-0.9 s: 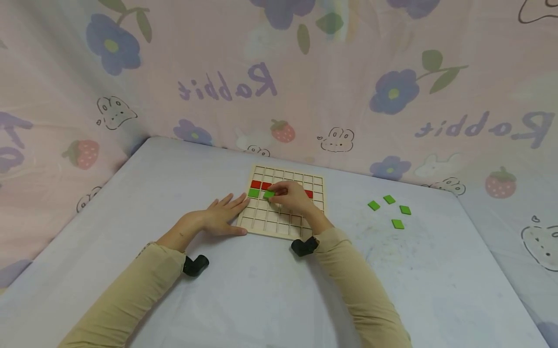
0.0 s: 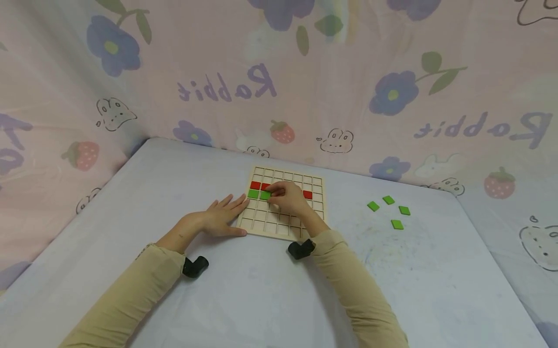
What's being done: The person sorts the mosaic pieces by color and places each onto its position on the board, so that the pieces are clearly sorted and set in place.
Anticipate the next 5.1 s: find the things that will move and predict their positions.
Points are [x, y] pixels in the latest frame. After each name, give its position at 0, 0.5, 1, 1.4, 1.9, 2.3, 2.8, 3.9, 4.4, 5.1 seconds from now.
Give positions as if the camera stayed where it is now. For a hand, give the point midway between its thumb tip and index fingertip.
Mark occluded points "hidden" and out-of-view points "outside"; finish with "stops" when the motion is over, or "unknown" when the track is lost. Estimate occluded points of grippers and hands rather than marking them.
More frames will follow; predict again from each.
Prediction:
right hand: [269, 195] [270, 196] [276, 195] [282, 195] [291, 195] [299, 195] [311, 196] [337, 198] [347, 198] [359, 200]

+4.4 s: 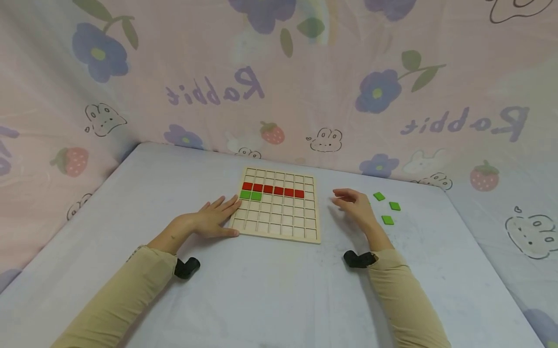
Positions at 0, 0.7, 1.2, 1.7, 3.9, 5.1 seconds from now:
green mosaic tile: [364, 203] [364, 203] [364, 203] [364, 203] [353, 201] [328, 200]
right hand: [337, 196] [349, 197] [355, 199] [362, 199] [357, 201] [332, 200]

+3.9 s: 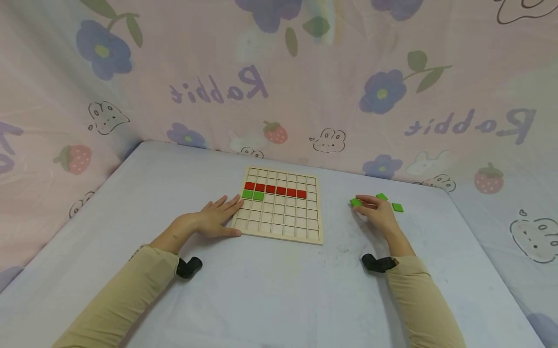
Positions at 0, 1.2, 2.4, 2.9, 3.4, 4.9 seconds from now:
green mosaic tile: [356, 202] [331, 201] [305, 195] [294, 194] [285, 193] [270, 196]
right hand: [360, 202] [335, 200] [309, 196] [298, 195] [288, 194] [272, 197]

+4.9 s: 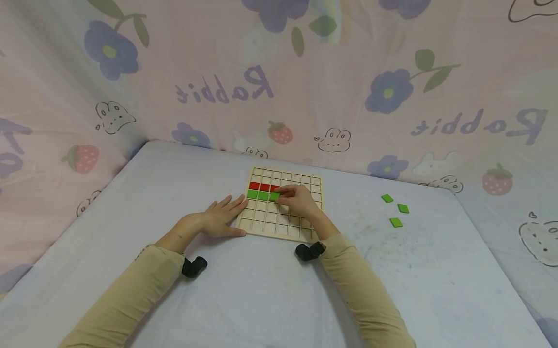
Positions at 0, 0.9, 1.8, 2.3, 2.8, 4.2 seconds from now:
right hand: [277, 197] [278, 197] [292, 196] [301, 197] [312, 197] [338, 198]

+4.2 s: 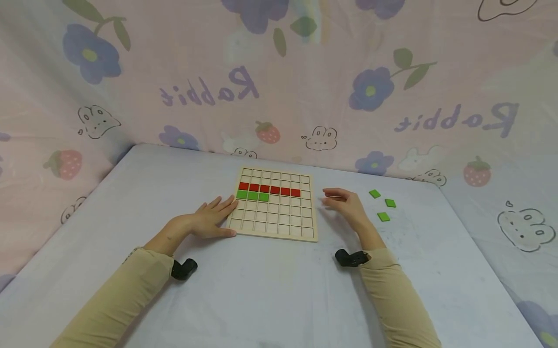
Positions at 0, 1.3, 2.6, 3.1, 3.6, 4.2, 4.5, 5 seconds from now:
green mosaic tile: [384, 217] [384, 217] hidden hidden [380, 216] [376, 217] [373, 216] [368, 214]
right hand: [327, 195] [350, 200] [380, 205] [383, 210] [383, 216] [380, 217] [377, 216] [372, 213]

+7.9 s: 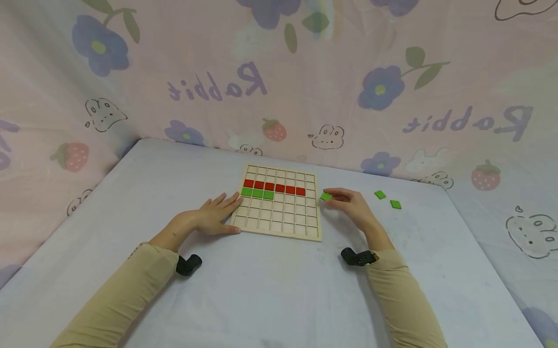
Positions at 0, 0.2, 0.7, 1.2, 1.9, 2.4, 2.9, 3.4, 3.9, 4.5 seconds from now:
green mosaic tile: [326, 196] [322, 195] [314, 193] [305, 190] [293, 191] [285, 192] [280, 195] stops
right hand: [329, 197] [326, 196] [316, 193] [306, 191] [294, 192] [286, 194] [281, 196] [281, 197] [281, 198] [287, 195]

